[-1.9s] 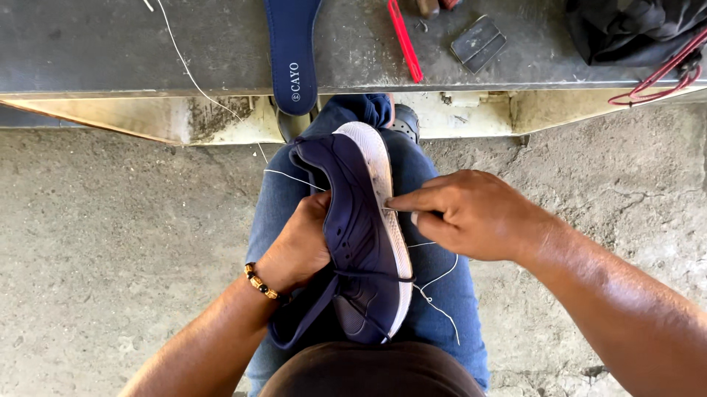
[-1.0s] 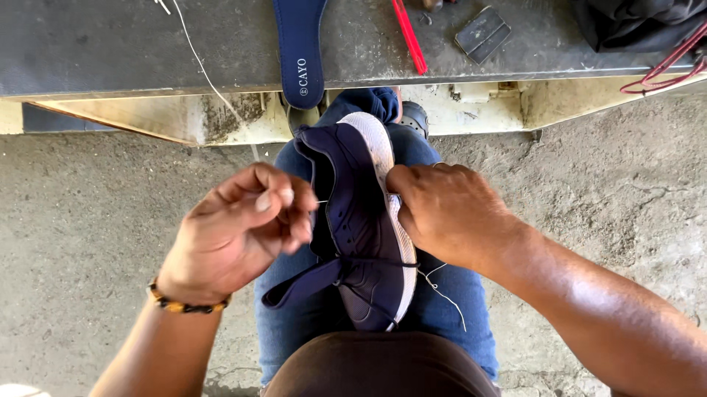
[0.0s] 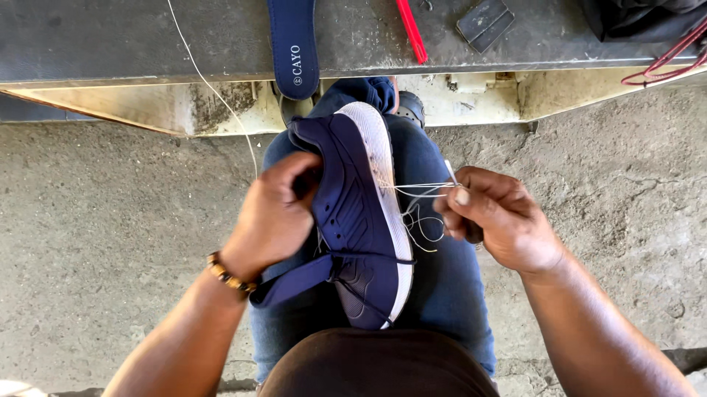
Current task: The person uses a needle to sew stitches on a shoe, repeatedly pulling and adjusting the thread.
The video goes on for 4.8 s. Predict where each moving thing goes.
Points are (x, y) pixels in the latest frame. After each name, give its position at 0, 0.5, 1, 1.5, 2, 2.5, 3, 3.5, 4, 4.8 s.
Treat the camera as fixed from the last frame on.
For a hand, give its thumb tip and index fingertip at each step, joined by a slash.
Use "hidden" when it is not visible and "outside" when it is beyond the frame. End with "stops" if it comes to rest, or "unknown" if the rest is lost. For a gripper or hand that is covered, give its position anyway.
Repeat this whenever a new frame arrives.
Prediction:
navy sneaker with white sole: (359, 215) (358, 216) (358, 216) (358, 216) (358, 216) (357, 218) (357, 218) (357, 218) (369, 198) (358, 211)
sewing awl needle: (453, 176) (432, 201) (427, 202) (423, 205) (406, 189) (400, 192) (400, 190) (398, 190) (434, 199) (424, 210)
white sewing thread: (418, 190) (404, 195) (405, 196) (405, 196) (402, 195) (403, 196) (403, 196) (403, 195) (411, 183) (411, 194)
left hand: (335, 184)/(336, 167) (238, 174)/(238, 157) (293, 195)/(292, 179) (259, 187)/(258, 187) (290, 195)/(290, 195) (302, 200)/(305, 197) (302, 200)/(306, 198) (306, 199)/(308, 193) (338, 209)/(339, 202) (293, 220)/(286, 232)
right hand: (453, 196)/(443, 215) (442, 211)/(432, 202) (445, 212)/(432, 201) (438, 214)/(423, 203) (409, 203)/(406, 189) (422, 201)/(406, 187) (423, 198)/(406, 186) (417, 199)/(401, 187) (403, 206)/(412, 197) (414, 226)/(416, 209)

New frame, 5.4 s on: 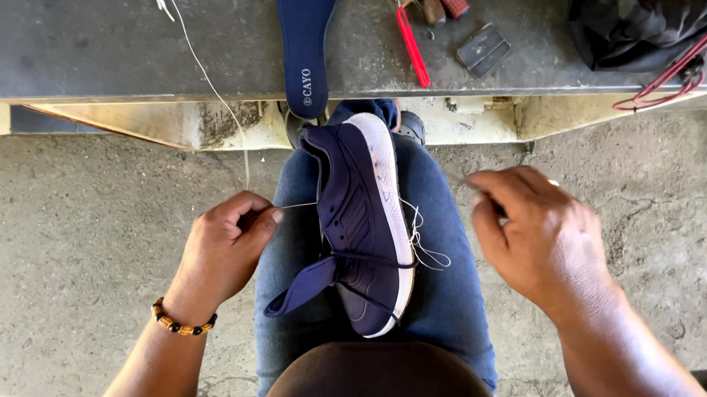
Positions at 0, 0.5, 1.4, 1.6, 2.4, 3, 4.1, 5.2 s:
navy sneaker with white sole: (362, 224) (362, 224) (362, 224) (362, 224) (362, 224) (363, 227) (370, 243) (361, 246)
sewing awl needle: (470, 184) (415, 200) (409, 203) (411, 204) (411, 204) (407, 205) hidden (408, 226)
white sewing thread: (416, 232) (415, 233) (413, 233) (414, 233) (416, 237) (416, 235) (456, 192) (413, 210)
left hand: (276, 217)/(274, 227) (286, 220)/(282, 230) (293, 218)/(291, 227) (295, 220)/(295, 226) (299, 205)/(297, 210) (365, 226)/(348, 226) (367, 241)/(373, 230) (310, 235)/(287, 246)
right hand: (477, 204)/(467, 184) (433, 209)/(418, 197) (428, 208)/(411, 198) (428, 210)/(414, 199) (430, 211)/(415, 200) (420, 214)/(411, 204) outside (384, 236)/(423, 235)

